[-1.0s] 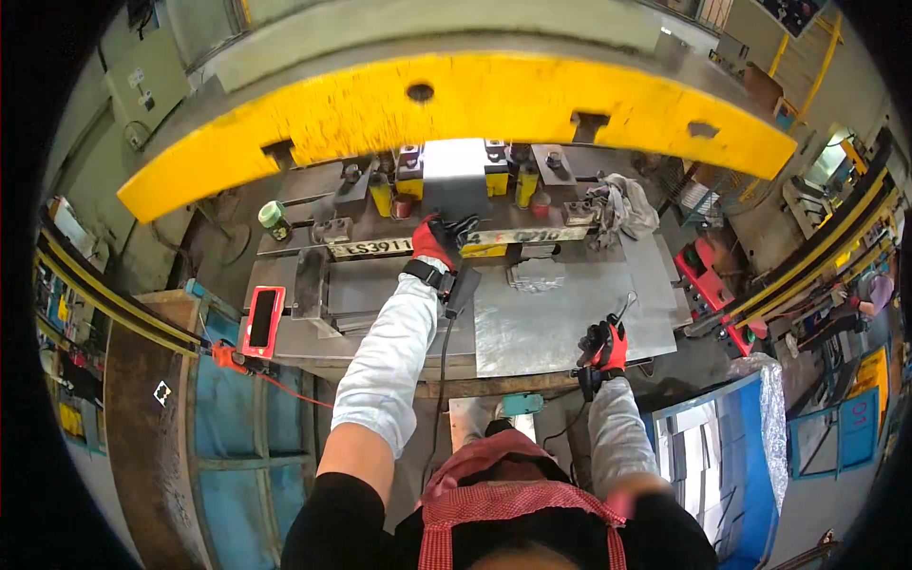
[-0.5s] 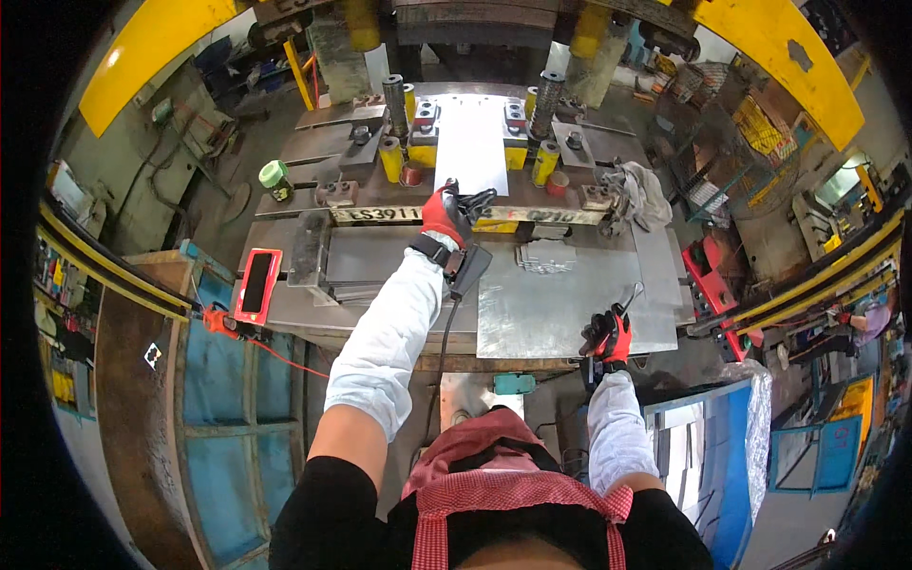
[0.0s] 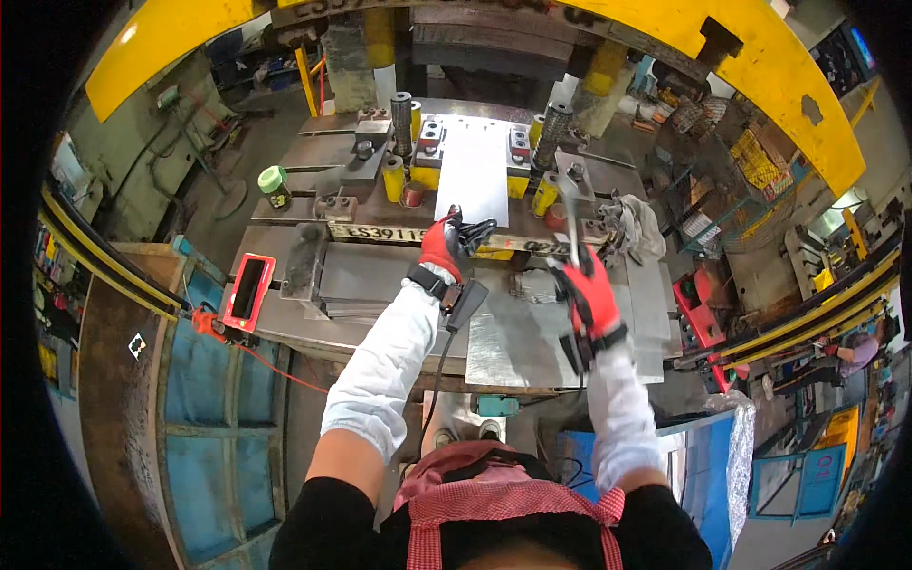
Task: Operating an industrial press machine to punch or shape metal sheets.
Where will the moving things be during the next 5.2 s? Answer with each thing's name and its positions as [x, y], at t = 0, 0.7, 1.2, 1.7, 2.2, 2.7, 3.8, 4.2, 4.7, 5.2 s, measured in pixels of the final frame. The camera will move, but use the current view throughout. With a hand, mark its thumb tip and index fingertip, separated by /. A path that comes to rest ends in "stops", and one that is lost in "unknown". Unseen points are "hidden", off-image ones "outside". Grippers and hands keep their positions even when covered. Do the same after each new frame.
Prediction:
rectangular metal sheet: [473, 174] [468, 164] [461, 153] [480, 149] [480, 149] [480, 149] [480, 149] [480, 149] [480, 149] [463, 155]
metal pickup tool with round head: [573, 228] [585, 299] [586, 309] [619, 343] [620, 343] [621, 342] [622, 343] [621, 327] [524, 138] [590, 293]
small punched metal piece: hidden [567, 268] [543, 286] [543, 286] [543, 286] [543, 286] [543, 286] [543, 286] hidden hidden
left hand: [451, 205]/[471, 212] [448, 193]/[469, 200] [449, 180]/[464, 183] [398, 359]/[389, 332] [389, 361]/[389, 335] [388, 359]/[389, 333] [385, 360]/[388, 330] [389, 358]/[389, 329] [488, 243]/[492, 247] [482, 204]/[473, 190]
right hand: [560, 266]/[563, 248] [586, 329]/[577, 314] [584, 339]/[578, 324] [605, 357]/[603, 348] [606, 355]/[604, 349] [606, 354]/[605, 350] [607, 354]/[604, 350] [603, 348]/[612, 330] [524, 158]/[515, 161] [596, 329]/[588, 309]

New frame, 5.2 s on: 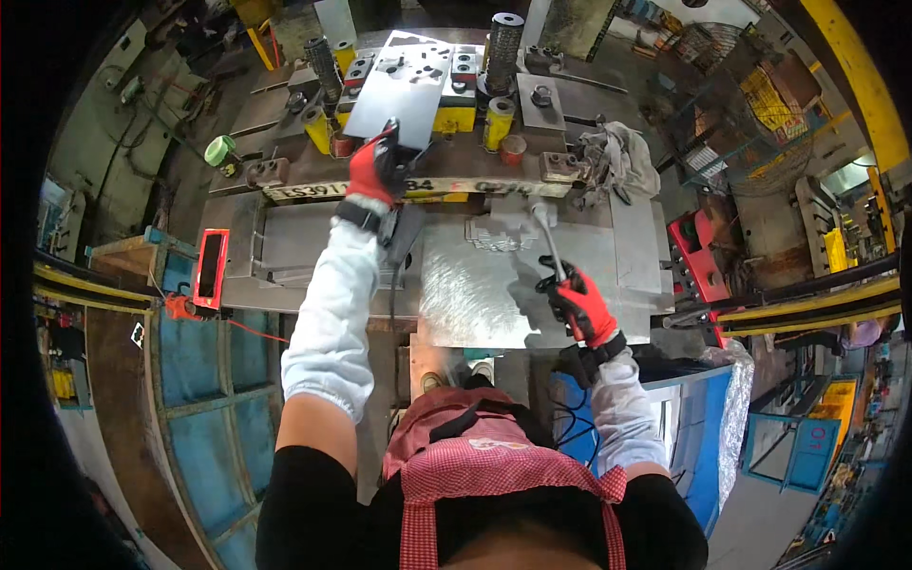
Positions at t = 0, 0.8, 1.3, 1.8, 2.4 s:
rectangular metal sheet: [400, 91] [399, 288] [421, 121] [411, 108] [421, 101]
metal pickup tool with round head: [550, 242] [438, 286] [446, 109] [470, 102] [604, 282]
small punched metal piece: [530, 211] [489, 235] stops
left hand: [410, 148]/[401, 131] [323, 241]/[333, 230] [364, 185]/[401, 173] [385, 164]/[416, 153] [393, 152]/[428, 149]
right hand: [556, 286]/[548, 260] [472, 337]/[458, 285] [453, 149]/[443, 140] [458, 145]/[464, 130] [586, 290]/[581, 289]

